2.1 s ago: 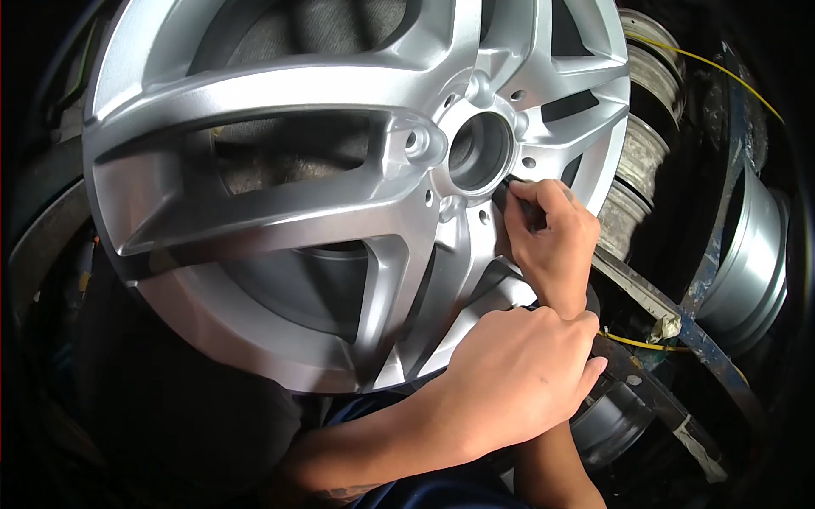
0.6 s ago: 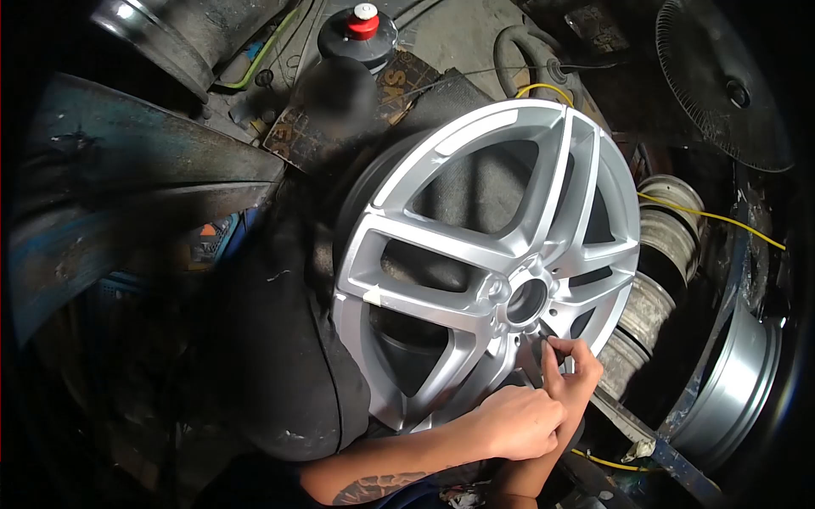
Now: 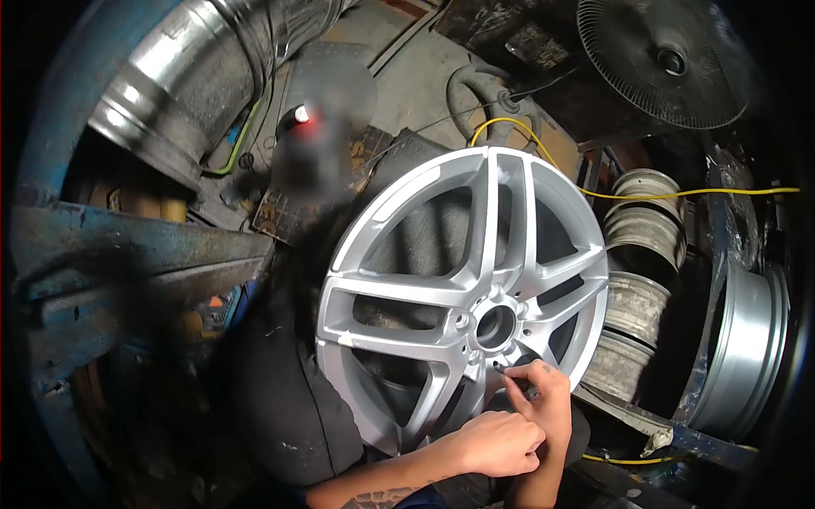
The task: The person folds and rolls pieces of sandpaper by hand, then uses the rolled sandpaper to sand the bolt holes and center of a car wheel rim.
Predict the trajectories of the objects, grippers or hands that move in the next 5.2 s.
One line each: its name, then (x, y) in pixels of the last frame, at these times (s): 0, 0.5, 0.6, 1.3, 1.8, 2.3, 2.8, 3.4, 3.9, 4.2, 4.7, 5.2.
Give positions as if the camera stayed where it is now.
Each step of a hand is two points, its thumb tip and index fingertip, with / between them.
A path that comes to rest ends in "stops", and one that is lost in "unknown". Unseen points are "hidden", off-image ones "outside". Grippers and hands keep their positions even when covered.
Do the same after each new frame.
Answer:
small gray sandpaper piece: (502, 370) (500, 379) (500, 378) (525, 356) (522, 350) (517, 344) (516, 343) (516, 347) (519, 344) (517, 343) (572, 336) (589, 348)
left hand: (525, 457)/(512, 453) (540, 472)/(520, 464) (541, 471)/(520, 464) (537, 456)/(521, 444) (535, 451)/(520, 442) (532, 447)/(516, 440) (535, 451)/(521, 442) (535, 446)/(520, 438) (535, 446)/(518, 440) (537, 444)/(522, 437) (533, 392)/(502, 356) (526, 383)/(508, 347)
right hand: (507, 380)/(512, 374) (506, 393)/(513, 384) (506, 392)/(513, 385) (532, 366)/(537, 362) (525, 361)/(530, 357) (516, 358)/(520, 355) (516, 351)/(521, 351) (519, 356)/(526, 353) (517, 353)/(522, 353) (516, 352)/(521, 351) (571, 347)/(578, 345) (590, 360)/(595, 359)

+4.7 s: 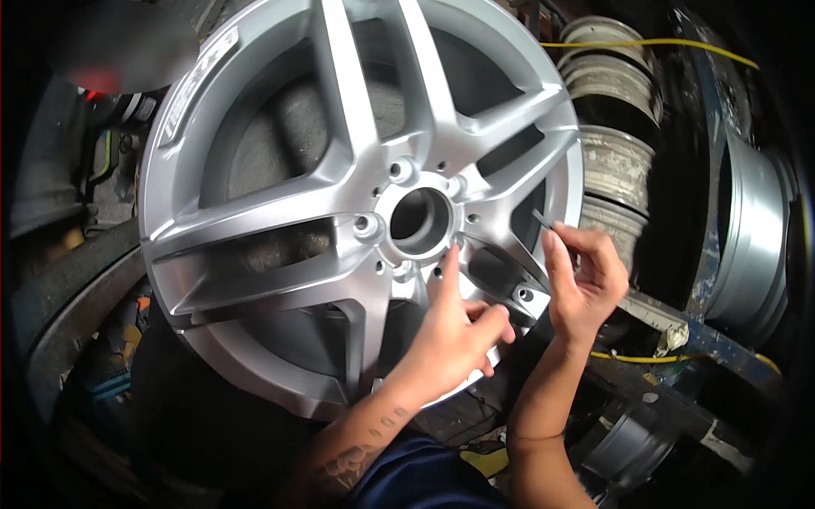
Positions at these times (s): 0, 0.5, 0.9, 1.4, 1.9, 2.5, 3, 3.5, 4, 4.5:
silver alloy wheel rim: (419, 220) (417, 219) (425, 223) (411, 216) (447, 234) (441, 231) (419, 223) (420, 223) (417, 218) (415, 234)
small gray sandpaper piece: (542, 219) (576, 240) (582, 264) hidden hidden hidden hidden hidden hidden hidden
yellow-backed folded sandpaper: hidden (454, 338) (463, 335) (453, 338) (438, 317) (435, 308) (432, 300) hidden hidden hidden
left hand: (499, 312)/(447, 260) (486, 301)/(453, 245) (483, 285)/(485, 254) (482, 298)/(465, 251) (475, 259)/(463, 230) (452, 216)/(472, 186) (475, 235)/(473, 215) (336, 341)/(314, 325) (297, 351)/(334, 296) (393, 327)/(414, 289)
right hand: (544, 236)/(556, 233) (580, 259)/(587, 256) (580, 277)/(581, 273) (462, 484)/(463, 485) (462, 458)/(453, 463) (479, 452)/(463, 463) (463, 429)/(452, 427) (486, 374)/(477, 364) (479, 351)/(471, 329) (493, 363)/(476, 345)

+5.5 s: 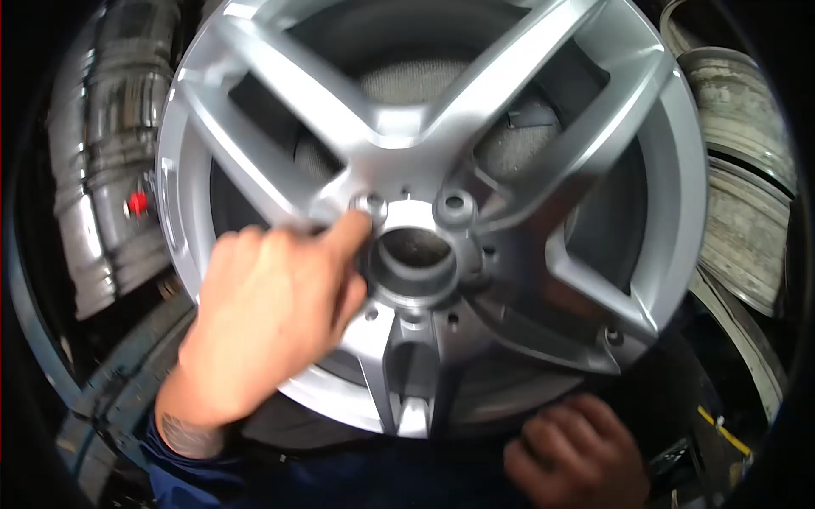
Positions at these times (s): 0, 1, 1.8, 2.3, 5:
small gray sandpaper piece: hidden (516, 429) (524, 408) (444, 502) hidden
yellow-backed folded sandpaper: hidden (434, 444) (495, 403) (340, 492) hidden
left hand: (327, 270)/(351, 225) (431, 454)/(440, 401) (502, 398)/(485, 283) outside/(412, 474) unknown
right hand: (522, 472)/(526, 451) (521, 452)/(539, 437) (539, 430)/(553, 426) outside/(491, 490) unknown

